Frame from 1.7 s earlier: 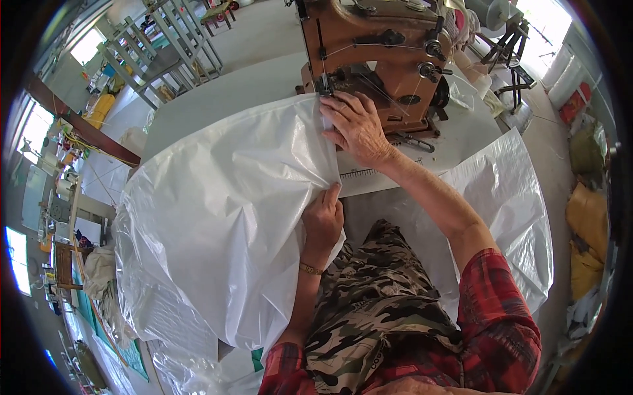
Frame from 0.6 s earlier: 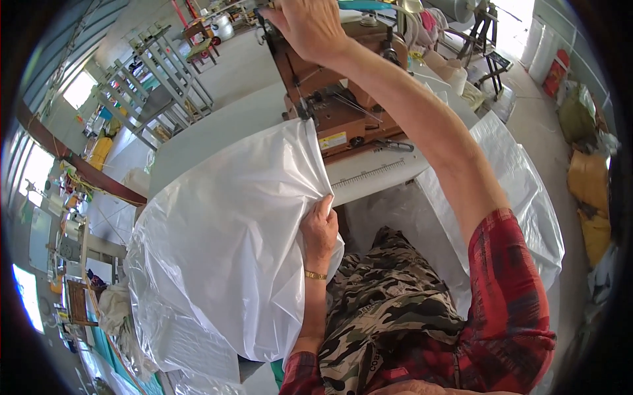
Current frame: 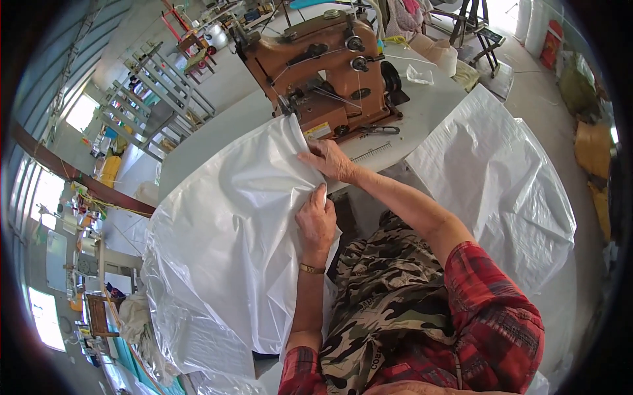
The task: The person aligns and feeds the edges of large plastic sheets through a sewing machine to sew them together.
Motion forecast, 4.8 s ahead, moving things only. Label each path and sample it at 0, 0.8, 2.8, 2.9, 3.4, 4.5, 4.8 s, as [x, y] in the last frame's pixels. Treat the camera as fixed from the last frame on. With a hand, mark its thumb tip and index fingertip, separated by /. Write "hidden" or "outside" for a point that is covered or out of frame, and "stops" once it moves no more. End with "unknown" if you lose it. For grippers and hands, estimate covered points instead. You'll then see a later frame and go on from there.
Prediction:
large white plastic bag with clear liner: [242, 232] [243, 216] [253, 227] [266, 225] [267, 230] [271, 230] [276, 240]
left hand: [326, 200]/[322, 185] [328, 197]/[326, 184] [238, 222]/[226, 203] [235, 222]/[225, 204] [256, 230]/[222, 208] [296, 281]/[288, 271] [328, 284]/[323, 270]
right hand: [299, 154]/[308, 155] [300, 156]/[300, 166] [320, 262]/[321, 272] [376, 237]/[368, 256] [333, 218]/[332, 205] [334, 298]/[333, 302] [333, 287]/[322, 279]

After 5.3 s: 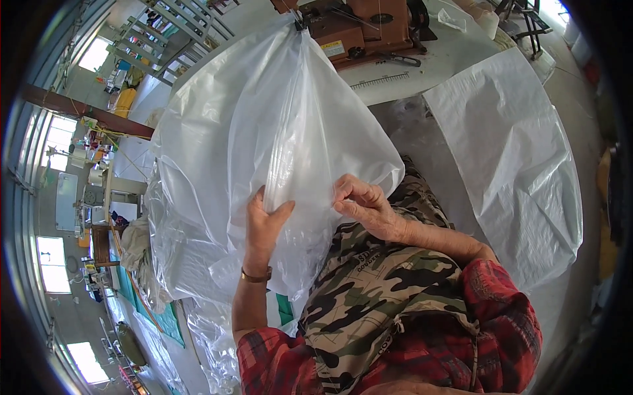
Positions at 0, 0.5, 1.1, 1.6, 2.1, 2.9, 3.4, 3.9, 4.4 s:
large white plastic bag with clear liner: [265, 153] [267, 149] [272, 147] [250, 156] [260, 142] [207, 132] [249, 162] [253, 171] [250, 177]
left hand: [292, 201]/[285, 187] [310, 207]/[311, 205] [310, 198]/[307, 211] [324, 203]/[317, 205] [322, 202]/[320, 200] [249, 192]/[255, 182] [313, 201]/[315, 193] [322, 201]/[320, 187] [326, 193]/[313, 181]
right hand: [336, 204]/[337, 206] [318, 229]/[321, 220] [356, 188]/[355, 172] [352, 207]/[358, 201] [334, 233]/[338, 226] [243, 190]/[244, 179] [332, 170]/[336, 162] [318, 148]/[316, 144] [324, 162]/[316, 155]

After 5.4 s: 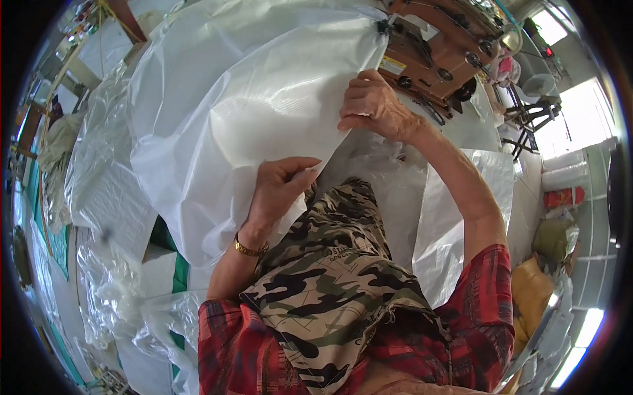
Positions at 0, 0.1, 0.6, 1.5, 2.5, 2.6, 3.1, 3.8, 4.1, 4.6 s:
large white plastic bag with clear liner: [247, 114] [246, 108] [268, 92] [287, 65] [248, 91] [247, 97] [261, 95] [294, 111] [287, 106] [333, 122]
left hand: [314, 176]/[319, 165] [312, 175]/[315, 166] [316, 186]/[325, 176] [350, 102]/[355, 98] [269, 75]/[273, 55] [268, 73]/[273, 53] [267, 72]/[272, 52] [270, 76]/[271, 62] [267, 111]/[264, 93] [317, 97]/[326, 80]
right hand: [342, 132]/[351, 121] [344, 124]/[354, 115] [354, 74]/[363, 59] [358, 70]/[372, 71] [338, 115]/[340, 114] [304, 139]/[310, 139] [287, 153]/[281, 168] [368, 150]/[374, 145] [344, 97]/[349, 90] [297, 205]/[289, 210]

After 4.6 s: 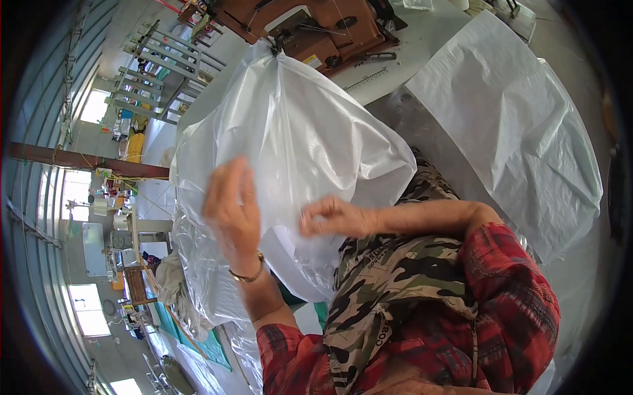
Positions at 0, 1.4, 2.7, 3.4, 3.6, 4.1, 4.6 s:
large white plastic bag with clear liner: [277, 168] [287, 194] [286, 188] [285, 186] [281, 189] [270, 208] [274, 205]
left hand: [245, 173]/[240, 159] [341, 240]/[321, 231] [334, 238]/[339, 237] [308, 245]/[311, 247] [300, 248]/[302, 249] [341, 242]/[336, 244] [338, 248]/[339, 243]
right hand: [305, 232]/[308, 237] [355, 238]/[356, 241] [355, 282]/[360, 272] [406, 162]/[405, 158] [393, 201]/[390, 200] [353, 263]/[361, 253] [358, 269]/[356, 262]

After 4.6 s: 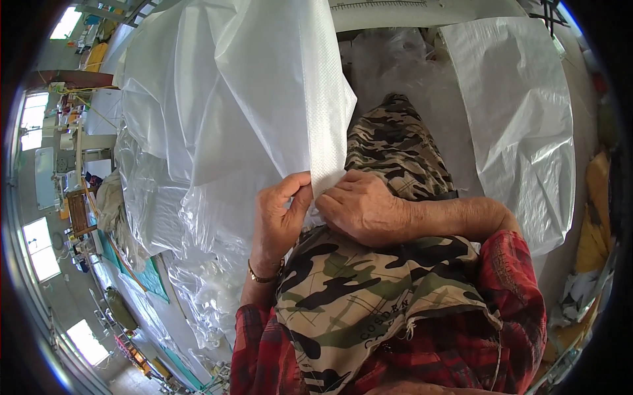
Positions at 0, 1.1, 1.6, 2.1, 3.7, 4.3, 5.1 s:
large white plastic bag with clear liner: [237, 114] [209, 92] [240, 126] [239, 132] [223, 129] [216, 95] [220, 89]
left hand: [315, 186]/[316, 180] [282, 185]/[287, 173] [315, 168]/[316, 170] [315, 176]/[320, 179] [303, 183]/[288, 168] [288, 185]/[293, 162] [311, 179]/[314, 158]
right hand: [332, 217]/[333, 209] [237, 169]/[224, 146] [328, 154]/[326, 147] [330, 161]/[317, 161] [300, 165]/[299, 152] [307, 131]/[310, 101] [305, 15]/outside

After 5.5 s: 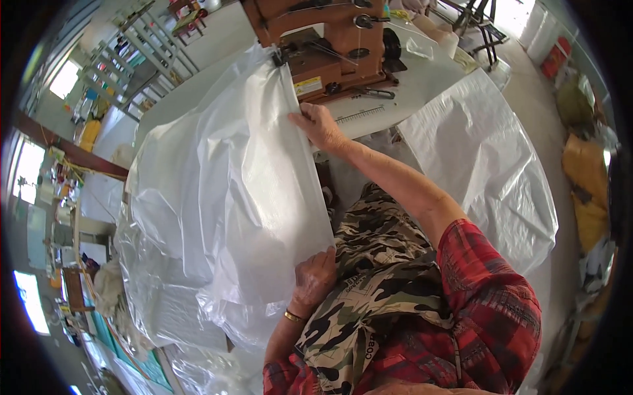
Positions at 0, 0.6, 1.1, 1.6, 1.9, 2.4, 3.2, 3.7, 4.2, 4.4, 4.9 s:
large white plastic bag with clear liner: [232, 193] [227, 174] [226, 175] [221, 172] [222, 162] [220, 165] [223, 153] [221, 153] [232, 180] [228, 203] [240, 233]
left hand: [331, 265]/[333, 250] [307, 201]/[309, 198] [302, 181]/[305, 165] [298, 157]/[300, 146] [288, 114]/[289, 110] [294, 118]/[287, 102] [288, 122]/[287, 112] [290, 100]/[287, 98] [321, 189]/[298, 168] [326, 249]/[312, 234] [217, 272]/[191, 260]
right hand: [291, 117]/[298, 125] [282, 97]/[277, 111] [286, 211]/[284, 202] [285, 112]/[297, 119] [287, 101]/[294, 111] [302, 91]/[300, 79] [293, 102]/[283, 84] [290, 99]/[284, 80] [301, 104]/[291, 85] [306, 178]/[289, 172] [353, 216]/[351, 216]

